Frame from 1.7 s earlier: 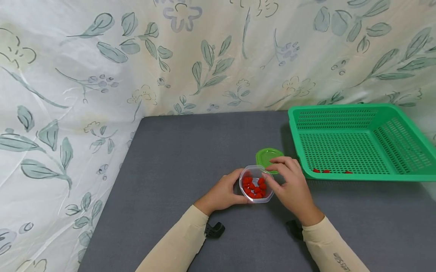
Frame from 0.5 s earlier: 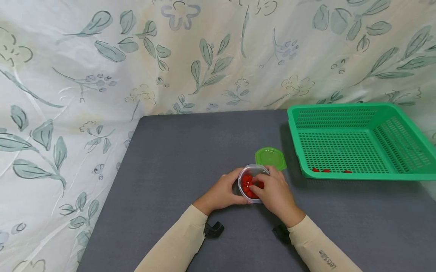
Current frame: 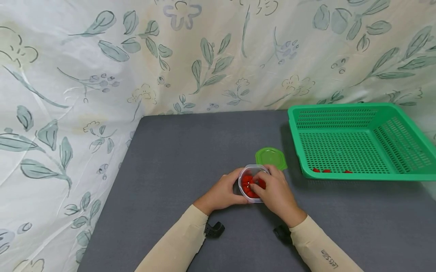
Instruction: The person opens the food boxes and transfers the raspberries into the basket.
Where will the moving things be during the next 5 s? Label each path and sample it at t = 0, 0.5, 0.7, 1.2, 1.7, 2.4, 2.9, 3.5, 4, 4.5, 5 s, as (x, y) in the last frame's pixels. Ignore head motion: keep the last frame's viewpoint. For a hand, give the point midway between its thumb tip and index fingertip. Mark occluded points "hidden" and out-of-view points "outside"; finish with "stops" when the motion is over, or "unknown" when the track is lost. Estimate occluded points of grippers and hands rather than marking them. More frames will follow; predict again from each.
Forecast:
red raspberry: hidden (254, 178) (254, 175) (261, 168) (272, 163) (290, 156) (308, 151) hidden hidden hidden hidden
right hand: (254, 185) (255, 180) (257, 177) (265, 172) (274, 167) (294, 158) (312, 152) (319, 152) (305, 156) (275, 167) (260, 183)

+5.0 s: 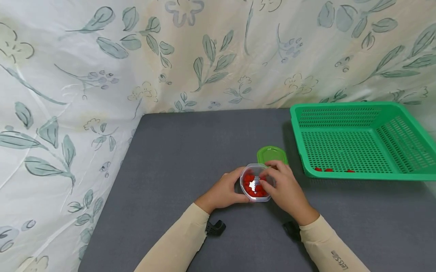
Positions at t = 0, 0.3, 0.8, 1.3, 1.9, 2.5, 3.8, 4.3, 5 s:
red raspberry: hidden hidden hidden hidden (270, 168) (281, 162) (313, 154) hidden hidden
right hand: (262, 181) (261, 189) (260, 190) (259, 186) (271, 172) (283, 165) (316, 153) (315, 153) (287, 162)

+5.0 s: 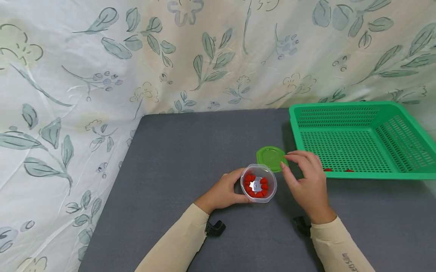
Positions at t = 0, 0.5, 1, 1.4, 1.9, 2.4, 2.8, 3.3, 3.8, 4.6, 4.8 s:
red raspberry: hidden hidden hidden hidden hidden hidden hidden (260, 175) (276, 165) (314, 152) (318, 148)
right hand: (286, 162) (263, 176) (257, 180) (258, 188) (257, 187) (258, 190) (256, 187) (262, 178) (279, 167) (317, 151) (315, 152)

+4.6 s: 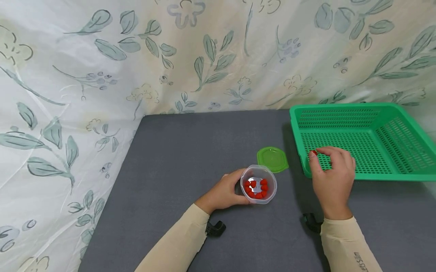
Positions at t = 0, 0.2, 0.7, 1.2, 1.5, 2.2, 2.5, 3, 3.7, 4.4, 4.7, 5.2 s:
red raspberry: (315, 153) (319, 149) (329, 139) stops
red raspberry: hidden hidden hidden hidden hidden (256, 186) (257, 184) (258, 181) (267, 169) (289, 159) (303, 153) (312, 152)
right hand: (318, 152) (316, 153) (278, 167) (257, 186) (257, 186) (258, 189) (258, 187) (259, 185) (269, 174) (290, 162) (305, 155) (316, 152)

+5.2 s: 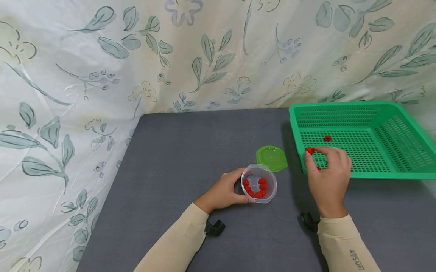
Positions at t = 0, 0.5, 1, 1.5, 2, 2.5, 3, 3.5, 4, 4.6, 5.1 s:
red raspberry: (310, 151) (313, 150) (359, 142) stops
right hand: (315, 151) (318, 151) (316, 151) (295, 156) (272, 170) (257, 186) (256, 194) stops

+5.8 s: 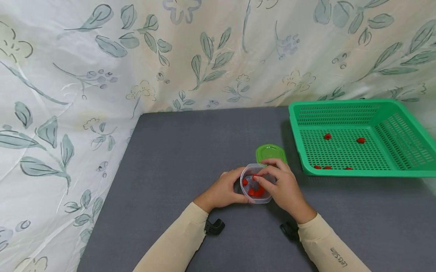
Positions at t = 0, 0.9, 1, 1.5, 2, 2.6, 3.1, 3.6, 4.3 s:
red raspberry: (255, 176) (273, 162) (274, 161) (283, 157) (298, 152) (311, 150) hidden hidden hidden
right hand: (259, 180) (276, 166) (277, 165) (288, 160) (302, 155) (316, 151) (311, 151) (289, 159) (261, 177)

